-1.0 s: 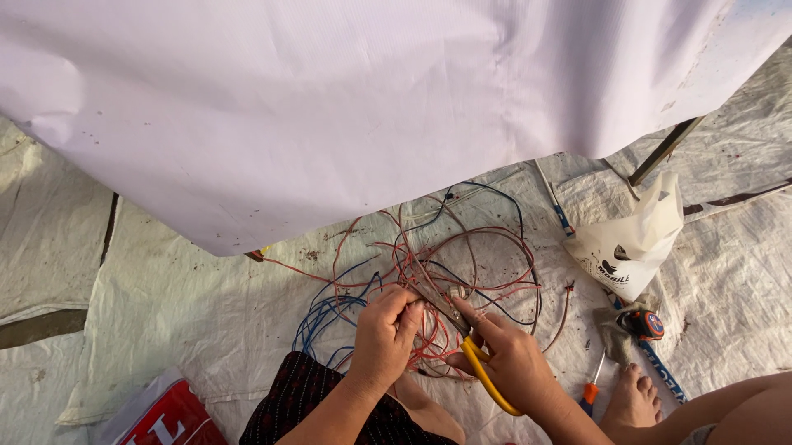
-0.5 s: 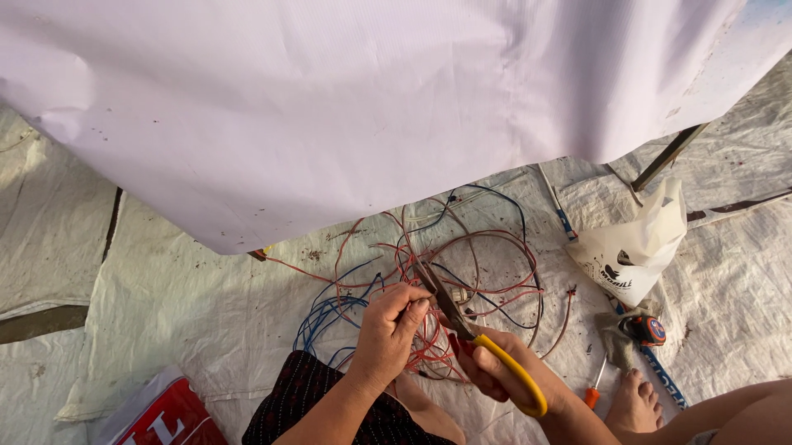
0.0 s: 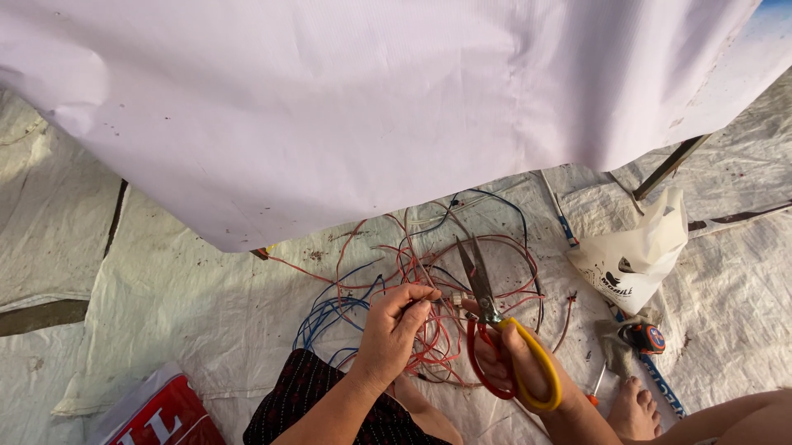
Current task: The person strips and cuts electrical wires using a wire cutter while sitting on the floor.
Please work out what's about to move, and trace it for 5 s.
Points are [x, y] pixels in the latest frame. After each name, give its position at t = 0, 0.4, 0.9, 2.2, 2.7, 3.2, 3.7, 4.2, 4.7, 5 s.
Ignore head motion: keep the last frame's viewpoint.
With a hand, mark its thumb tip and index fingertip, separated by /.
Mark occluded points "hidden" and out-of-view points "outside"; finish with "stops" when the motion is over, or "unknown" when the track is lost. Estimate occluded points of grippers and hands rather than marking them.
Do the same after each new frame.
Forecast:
scissors with yellow and red handles: [489, 314] [490, 312] [522, 308] [505, 302] [523, 295] [502, 311] [504, 306] [506, 305] [502, 308] [514, 308]
reddish electrical wire: [433, 292] [435, 293] [453, 312] [467, 317] stops
left hand: [425, 307]/[438, 300] [424, 306]/[438, 297] [451, 328]/[459, 327] [461, 327]/[468, 322] [462, 338]/[461, 330] [462, 341]/[463, 333] [462, 347]/[464, 333] [458, 336]/[467, 320] [469, 338]/[470, 335] [465, 333]/[467, 330]
right hand: [508, 327]/[462, 306] [483, 354]/[475, 308] [494, 341]/[505, 283] [486, 337]/[486, 289] [499, 327]/[510, 277] [477, 345]/[486, 288] [481, 339]/[490, 286] [484, 342]/[486, 284] [486, 350]/[491, 287] [490, 337]/[517, 281]

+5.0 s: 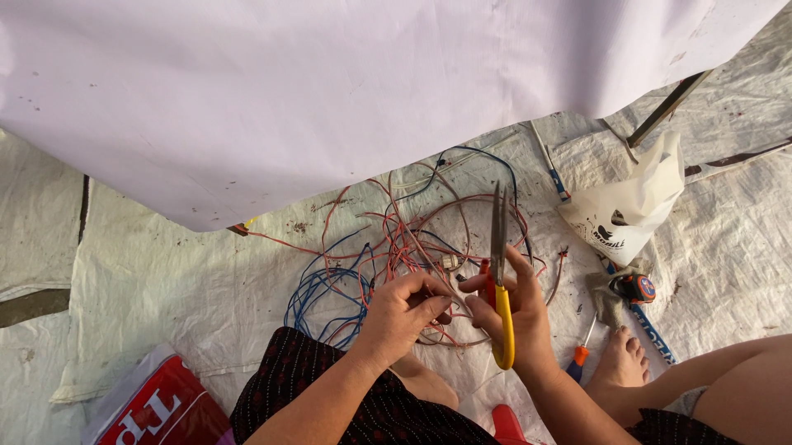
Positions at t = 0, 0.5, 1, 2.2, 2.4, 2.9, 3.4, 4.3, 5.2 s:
scissors with yellow and red handles: [497, 276] [473, 300] [486, 284] [507, 267] [465, 290] [446, 295] stops
reddish electrical wire: [449, 288] [449, 289] [446, 291] [423, 273] [396, 250] [393, 256] [396, 258] stops
left hand: [447, 305]/[449, 302] [451, 305]/[453, 302] [452, 308]/[453, 305] [418, 279]/[421, 276] [396, 264]/[401, 254] [401, 275]/[406, 263] [413, 285]/[412, 266] [412, 284]/[412, 265] [412, 282]/[407, 281]
right hand: [474, 307]/[501, 248] [459, 316]/[479, 262] [465, 318]/[485, 258] [480, 300]/[495, 245] [433, 338]/[464, 259] [452, 337]/[450, 268] [438, 337]/[453, 269] [434, 336]/[455, 267] [441, 328]/[457, 267]

